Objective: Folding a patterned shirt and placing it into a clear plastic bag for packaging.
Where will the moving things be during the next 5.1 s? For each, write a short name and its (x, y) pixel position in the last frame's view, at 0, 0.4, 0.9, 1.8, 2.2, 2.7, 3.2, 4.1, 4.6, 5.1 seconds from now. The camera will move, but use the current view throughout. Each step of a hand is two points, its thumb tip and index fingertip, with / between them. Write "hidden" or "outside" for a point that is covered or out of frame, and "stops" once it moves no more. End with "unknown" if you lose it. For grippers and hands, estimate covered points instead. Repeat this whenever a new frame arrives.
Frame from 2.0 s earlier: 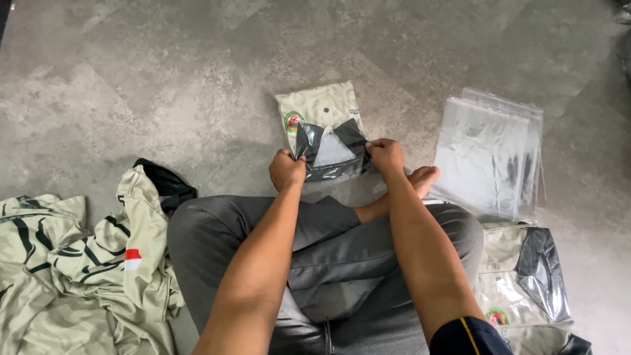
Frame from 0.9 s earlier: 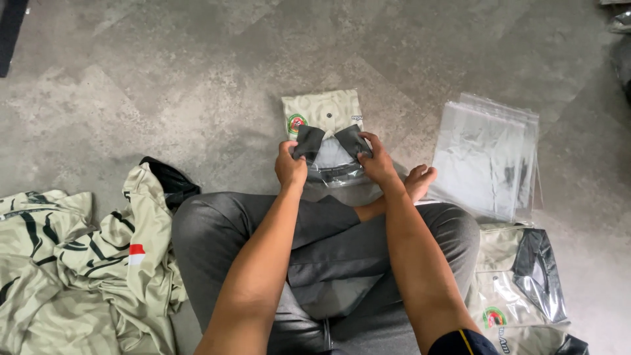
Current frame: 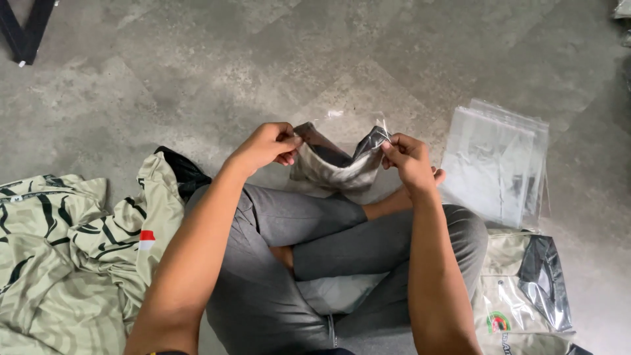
folded patterned shirt in clear plastic bag: (338, 161) (345, 143) (341, 134) (322, 138) (318, 143) (312, 141) (314, 140) (318, 135) (323, 141) (327, 132)
left hand: (300, 140)/(297, 145) (304, 118)/(305, 120) (304, 157)/(291, 144) (303, 176)/(304, 157) (309, 184)/(313, 155) (312, 169)/(303, 145) (303, 160)/(289, 128) (288, 148)/(269, 138) (286, 163)/(276, 152) (289, 154)/(269, 145)
right hand: (385, 145)/(384, 151) (394, 127)/(387, 136) (367, 166)/(381, 159) (331, 180)/(330, 159) (342, 177)/(349, 155) (341, 166)/(349, 150) (338, 174)/(350, 155) (337, 168)/(346, 154) (347, 173)/(353, 158) (333, 190)/(340, 153)

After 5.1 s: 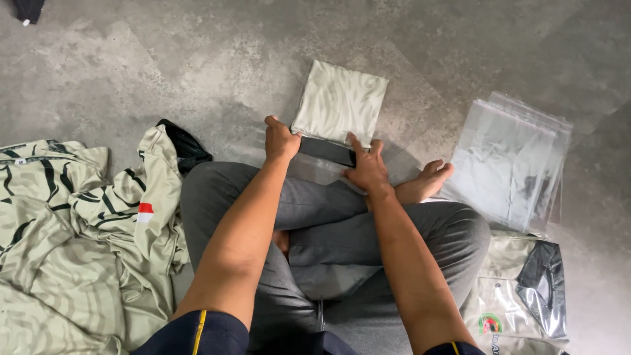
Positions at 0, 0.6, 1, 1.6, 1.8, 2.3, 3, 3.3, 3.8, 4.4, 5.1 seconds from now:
left hand: (297, 134)/(277, 123) (338, 178)/(340, 150) (339, 162)/(351, 141) (352, 140)/(359, 129) (351, 144)/(357, 135) (350, 147)/(354, 144) (350, 142)/(358, 133) (355, 145)/(364, 136) (359, 147)/(368, 137) (358, 146)/(368, 138) (355, 153)/(365, 143)
right hand: (342, 174)/(352, 136) (353, 150)/(353, 147) (355, 152)/(354, 144) (361, 162)/(376, 153) (359, 160)/(370, 161) (361, 159)/(372, 159) (333, 189)/(338, 173) (335, 189)/(353, 167) (337, 187)/(358, 167) (333, 181)/(359, 157) (337, 184)/(357, 159)

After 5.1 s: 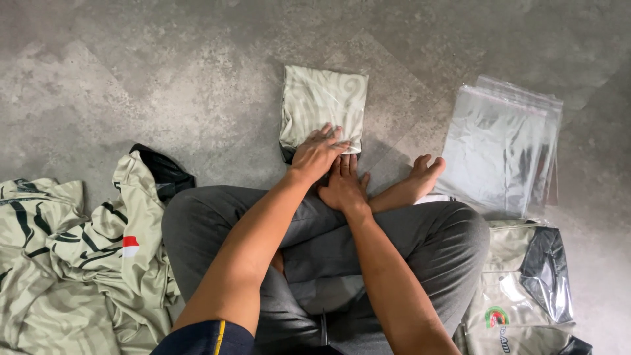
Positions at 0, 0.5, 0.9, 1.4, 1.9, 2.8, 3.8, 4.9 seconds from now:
folded patterned shirt in clear plastic bag: (323, 115) (320, 117) (324, 117) (321, 118) (321, 119) (319, 118) (316, 113) (312, 111)
left hand: (337, 152)/(347, 140) (345, 148)/(351, 142) (344, 150)/(355, 143) (339, 161)/(353, 145) (310, 172)/(319, 146) (289, 163)/(278, 143) (304, 178)/(299, 163) (303, 176)/(291, 150)
right hand: (321, 187)/(340, 158) (320, 188)/(340, 161) (321, 189)/(345, 162) (324, 186)/(343, 160) (329, 184)/(345, 157) (315, 188)/(312, 169) (299, 163)/(296, 148) (295, 139)/(290, 136)

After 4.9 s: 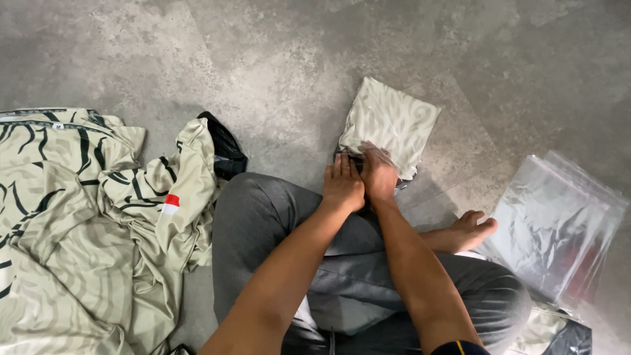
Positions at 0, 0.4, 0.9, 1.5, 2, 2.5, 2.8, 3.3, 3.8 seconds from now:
right hand: (362, 154)/(358, 149) (362, 158)/(357, 154) (351, 162)/(354, 151) (348, 171)/(344, 155) (359, 178)/(363, 151) (373, 193)/(389, 167) (363, 198)/(388, 170) (364, 199)/(395, 183) (369, 202)/(381, 172)

